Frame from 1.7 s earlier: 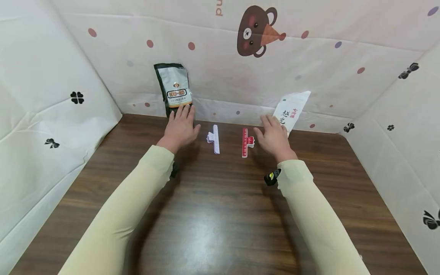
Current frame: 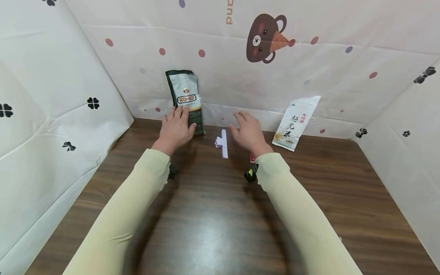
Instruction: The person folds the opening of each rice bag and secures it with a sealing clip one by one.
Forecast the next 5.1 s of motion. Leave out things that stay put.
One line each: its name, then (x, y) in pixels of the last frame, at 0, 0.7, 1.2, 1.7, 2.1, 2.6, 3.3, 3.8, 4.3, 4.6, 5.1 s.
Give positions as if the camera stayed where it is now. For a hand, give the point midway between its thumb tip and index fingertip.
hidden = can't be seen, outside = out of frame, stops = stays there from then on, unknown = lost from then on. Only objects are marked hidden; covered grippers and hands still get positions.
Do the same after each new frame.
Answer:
green and silver KO-KO rice bag: (186, 102) (186, 102) (186, 102) (186, 102) (187, 103) (187, 104) (189, 105) (188, 107) (188, 114) (190, 119) (193, 132)
left hand: (191, 114) (183, 107) (178, 105) (176, 102) (175, 101) (176, 99) (176, 95) (174, 94) (174, 98) (176, 103) (177, 115)
right hand: (233, 118) (223, 115) (214, 112) (208, 108) (205, 108) (202, 103) (203, 106) (202, 111) (204, 117) (208, 123) (211, 136)

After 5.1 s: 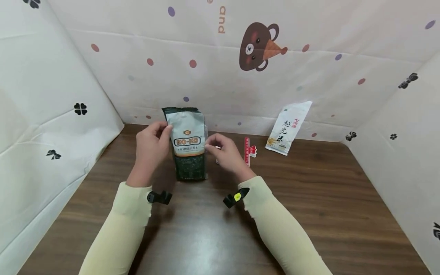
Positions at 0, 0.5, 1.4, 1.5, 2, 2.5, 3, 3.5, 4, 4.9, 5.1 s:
green and silver KO-KO rice bag: (188, 144) (187, 146) (187, 149) (188, 148) stops
left hand: (170, 125) (170, 129) (166, 124) (166, 120) (184, 118) (192, 123) (195, 125) (189, 125) (189, 126) (187, 121) (185, 120)
right hand: (206, 145) (208, 132) (200, 126) (200, 126) (199, 127) (201, 129) (203, 129) (202, 129) (204, 129) (189, 124) (190, 125)

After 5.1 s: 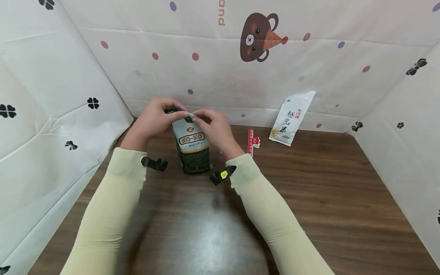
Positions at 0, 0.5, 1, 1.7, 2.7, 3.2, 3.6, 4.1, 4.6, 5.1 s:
left hand: (188, 112) (184, 108) (186, 114) (184, 113) (180, 111) stops
right hand: (192, 117) (197, 117) (198, 117) (198, 118) (205, 118) (220, 120) (229, 123) (238, 125) (246, 128) (253, 131)

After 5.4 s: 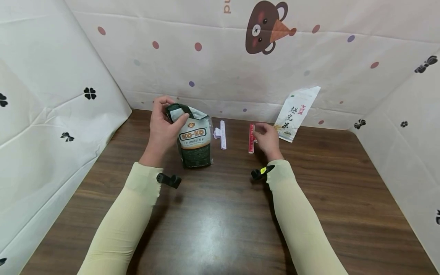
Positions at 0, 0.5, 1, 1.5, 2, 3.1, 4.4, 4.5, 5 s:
red and white sealing clip: (252, 138) (252, 137) (252, 137) (252, 140) (251, 140) (250, 144) (244, 145) (242, 145) (236, 140)
right hand: (257, 128) (259, 132) (260, 134) (259, 136) (259, 137) (254, 131) (247, 128) (246, 127) (245, 123)

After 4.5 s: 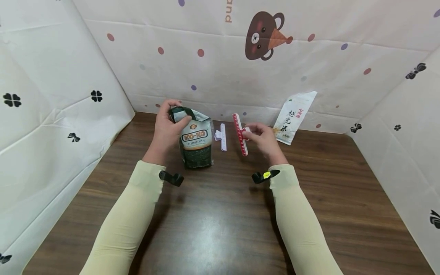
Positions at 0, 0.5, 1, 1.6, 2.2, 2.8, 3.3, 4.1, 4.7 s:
red and white sealing clip: (241, 134) (237, 128) (234, 128) (232, 128) (229, 129) (225, 129) (222, 128) (219, 126) (215, 123)
right hand: (246, 129) (244, 125) (241, 124) (239, 124) (235, 123) (230, 123) (228, 122) (224, 120) (220, 117)

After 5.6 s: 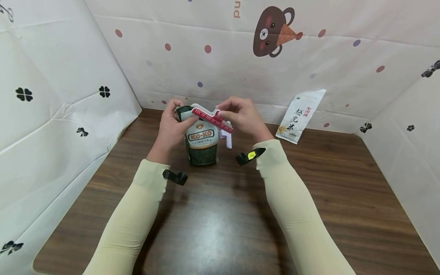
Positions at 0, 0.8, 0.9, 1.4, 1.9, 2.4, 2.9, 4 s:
left hand: (191, 112) (191, 112) (192, 112) (192, 112) (194, 112) (189, 122) (189, 126) (189, 135)
right hand: (217, 111) (213, 109) (213, 109) (212, 109) (213, 107) (214, 106) (215, 109) (214, 132)

